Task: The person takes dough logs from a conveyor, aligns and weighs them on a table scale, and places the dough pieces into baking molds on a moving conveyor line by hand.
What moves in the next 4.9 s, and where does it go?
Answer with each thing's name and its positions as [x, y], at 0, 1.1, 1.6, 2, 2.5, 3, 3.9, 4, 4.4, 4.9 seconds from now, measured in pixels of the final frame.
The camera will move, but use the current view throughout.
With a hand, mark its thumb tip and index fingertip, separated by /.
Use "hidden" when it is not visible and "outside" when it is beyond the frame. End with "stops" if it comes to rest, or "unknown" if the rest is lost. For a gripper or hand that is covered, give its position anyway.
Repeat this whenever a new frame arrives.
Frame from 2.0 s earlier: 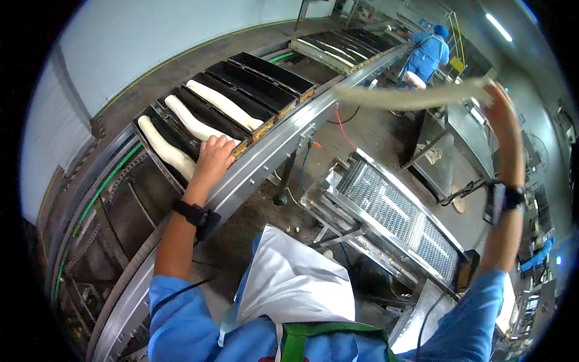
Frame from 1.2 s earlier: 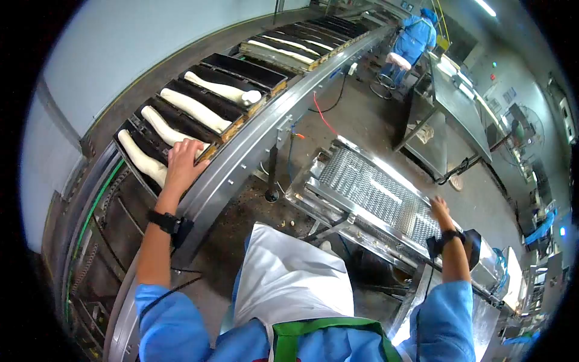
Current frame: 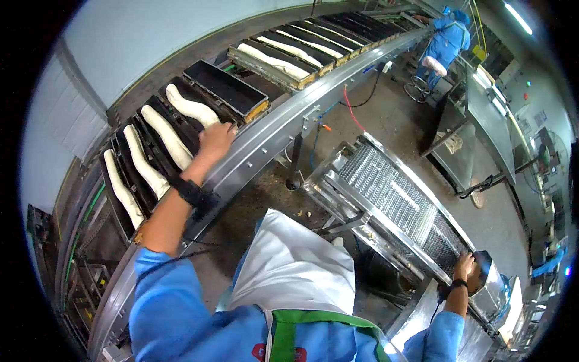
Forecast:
long dough log: [194, 109] [75, 282] [75, 282] [75, 282] [75, 282] [75, 282] [75, 282] [75, 282] hidden hidden
long dough log: hidden [215, 102] [148, 162] [79, 273] [79, 273] [79, 273] [79, 273] [79, 273] [79, 273] hidden
long dough log: hidden hidden hidden [459, 304] [459, 304] [453, 293] [238, 75] [208, 112] [178, 126] [163, 141]
black five-slot baking mold: [172, 140] [168, 146] [70, 297] [70, 297] [70, 297] [70, 297] [70, 297] [70, 297] [70, 297] hidden
black five-slot baking mold: hidden [302, 36] [302, 36] [302, 36] [302, 36] [302, 36] [302, 36] [302, 36] [229, 97] [219, 109]
left hand: [232, 129]/[229, 130] [235, 156]/[226, 139] [170, 189]/[168, 193] [141, 200]/[138, 197] [198, 184]/[178, 160] [173, 224]/[154, 201] [240, 158]/[217, 134] [245, 152]/[222, 130] [230, 147]/[216, 138] [191, 159]/[188, 152]
right hand: [463, 258]/[464, 251] [319, 151]/[310, 130] [403, 232]/[409, 220] [392, 304]/[422, 289] [395, 304]/[423, 287] [441, 269]/[443, 264] [275, 78]/[291, 51] [254, 129]/[266, 93] [408, 203]/[409, 183] [460, 264]/[461, 257]

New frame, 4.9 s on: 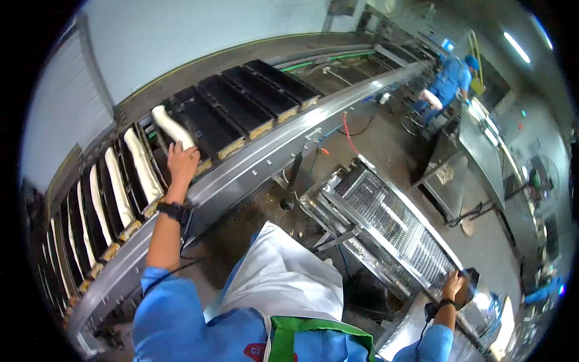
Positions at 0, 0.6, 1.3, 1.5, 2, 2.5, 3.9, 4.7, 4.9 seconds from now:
long dough log: [174, 129] [214, 95] stops
long dough log: hidden [454, 217] [247, 90] stops
long dough log: hidden hidden hidden hidden hidden [463, 246] [435, 125] [271, 68] [271, 68]
black five-slot baking mold: [233, 107] [231, 110] [232, 106] [236, 103] [283, 76] hidden [262, 85] [269, 77] [268, 78]
left hand: [196, 153]/[193, 147] [219, 151]/[214, 149] [223, 145]/[215, 138] [225, 141]/[216, 130] [250, 105]/[247, 96] [287, 86]/[279, 80] [259, 119]/[254, 105] [248, 117]/[243, 104] [242, 120]/[237, 106]
right hand: [449, 279]/[450, 273] [499, 195]/[501, 185] [301, 157]/[301, 136] [356, 200]/[360, 181] [396, 256]/[420, 236] [401, 249]/[425, 229] [504, 104]/[503, 99] [414, 204]/[412, 193] [442, 259]/[445, 252]

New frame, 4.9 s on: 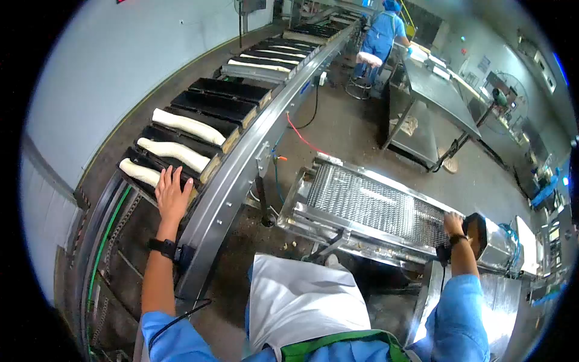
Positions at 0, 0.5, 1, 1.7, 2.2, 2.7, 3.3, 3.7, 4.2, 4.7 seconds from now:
long dough log: [189, 126] [189, 126] [189, 126] [189, 126] [142, 168] [127, 207] [118, 225] stops
long dough log: hidden hidden [396, 107] [149, 189] stops
long dough log: hidden hidden hidden hidden hidden [485, 210] [270, 41] [186, 169] [194, 157] [195, 139]
black five-slot baking mold: [194, 129] [187, 141] [184, 141] [169, 160] [149, 179] [141, 210] [136, 235] [142, 234] [151, 229] [155, 214]
left hand: [189, 182]/[178, 169] [181, 198]/[171, 185] [187, 200]/[175, 188] [154, 229]/[145, 214] [163, 188]/[154, 182] [163, 219]/[152, 225] [170, 247]/[155, 248] [184, 247]/[167, 246] [198, 233]/[177, 231] [205, 212]/[185, 211]
right hand: [445, 223]/[445, 215] [445, 219]/[446, 217] [474, 62]/[467, 55] [404, 177]/[400, 168] [474, 227]/[474, 222] [483, 185]/[485, 177] [348, 13]/[336, 12] [238, 169]/[236, 148] [248, 164]/[232, 153] [231, 146]/[233, 143]

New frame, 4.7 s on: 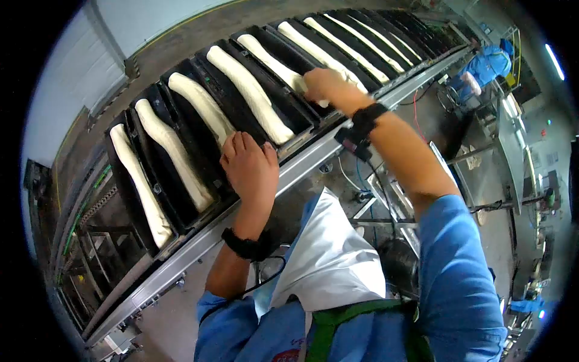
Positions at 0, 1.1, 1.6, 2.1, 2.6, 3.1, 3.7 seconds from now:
long dough log: [251, 94] [521, 208] [454, 295] hidden hidden hidden [455, 355]
long dough log: [279, 69] [346, 50] [346, 50] [346, 50] [346, 50] [346, 50] hidden
long dough log: hidden [495, 237] [495, 237] [467, 244] [503, 128] [197, 138] hidden
black five-slot baking mold: [213, 127] [219, 77] [203, 70] [185, 130] [209, 151] [185, 178] hidden
left hand: [265, 143]/[245, 135] [256, 83]/[240, 84] [224, 83]/[210, 83] [208, 157]/[195, 145] [243, 191]/[228, 178] [237, 201]/[230, 198] [473, 194]/[469, 183]
right hand: [312, 90]/[314, 88] [548, 262]/[552, 240] [459, 278]/[466, 273] [467, 260]/[472, 254] [526, 139]/[515, 125] [374, 200]/[344, 177] [449, 330]/[457, 329]

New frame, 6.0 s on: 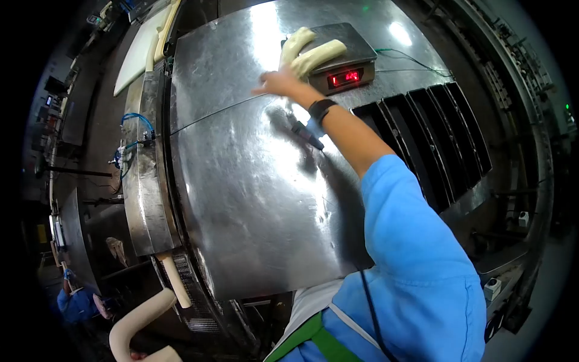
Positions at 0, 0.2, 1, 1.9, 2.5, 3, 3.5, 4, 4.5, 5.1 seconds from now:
long dough log: [299, 56] [306, 123] stops
long dough log: [125, 330] [129, 320] [263, 44] [311, 48] [316, 78] [290, 271] [187, 347] [247, 273] [273, 208] [245, 244]
long dough log: [176, 281] [176, 281] [176, 281] [192, 311] outside outside outside [237, 318] [268, 258] [283, 245]
long dough log: hidden hidden hidden [215, 291] [215, 291] [215, 291] [215, 291] [215, 291] [211, 339] [210, 355]
left hand: outside/[130, 361] [144, 357]/[138, 342] [198, 200]/[190, 178] [200, 321]/[187, 318] outside outside outside [238, 322]/[236, 312] [215, 346]/[202, 346] [207, 359]/[205, 352]
right hand: [250, 95]/[266, 87] [233, 177]/[233, 164] [299, 69]/[284, 12] [396, 17]/[394, 12] [326, 79]/[330, 70] [295, 310]/[280, 282] outside/[182, 361] [263, 292]/[258, 269] [281, 263]/[282, 249] [246, 207]/[247, 201]

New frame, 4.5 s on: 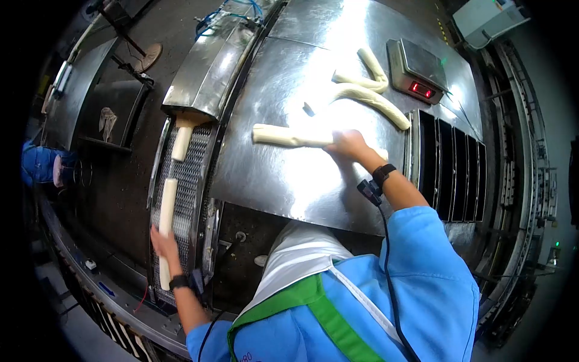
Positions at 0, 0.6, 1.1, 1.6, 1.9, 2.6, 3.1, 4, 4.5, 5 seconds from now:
long dough log: [376, 84] [376, 84] [377, 81] [282, 116] [254, 152] [293, 203] [293, 203] hidden hidden hidden
long dough log: [358, 93] [347, 85] [251, 128] [251, 128] [251, 128] [251, 128] [251, 128] hidden hidden hidden
long dough log: [317, 139] [336, 136] [336, 136] [336, 136] [336, 136] [336, 136] hidden hidden hidden hidden
long dough log: [166, 226] [166, 230] [297, 157] [317, 165] [317, 165] [337, 182] [321, 240] outside outside outside
long dough log: [182, 143] [182, 143] [182, 143] [182, 143] [182, 143] [198, 281] [190, 310] outside stops
left hand: [171, 230]/[155, 223] [163, 227]/[164, 221] [301, 162]/[303, 163] [273, 93]/[280, 95] [225, 137]/[229, 138] [223, 220]/[202, 217] [191, 304]/[192, 297] outside outside outside
right hand: [328, 150]/[335, 138] [324, 88]/[326, 85] [363, 82]/[365, 77] [285, 113]/[277, 121] [286, 175]/[280, 156] [357, 188]/[346, 170] [353, 218]/[342, 204] [176, 355]/[175, 359] [195, 352]/[193, 354] [184, 297]/[174, 299]

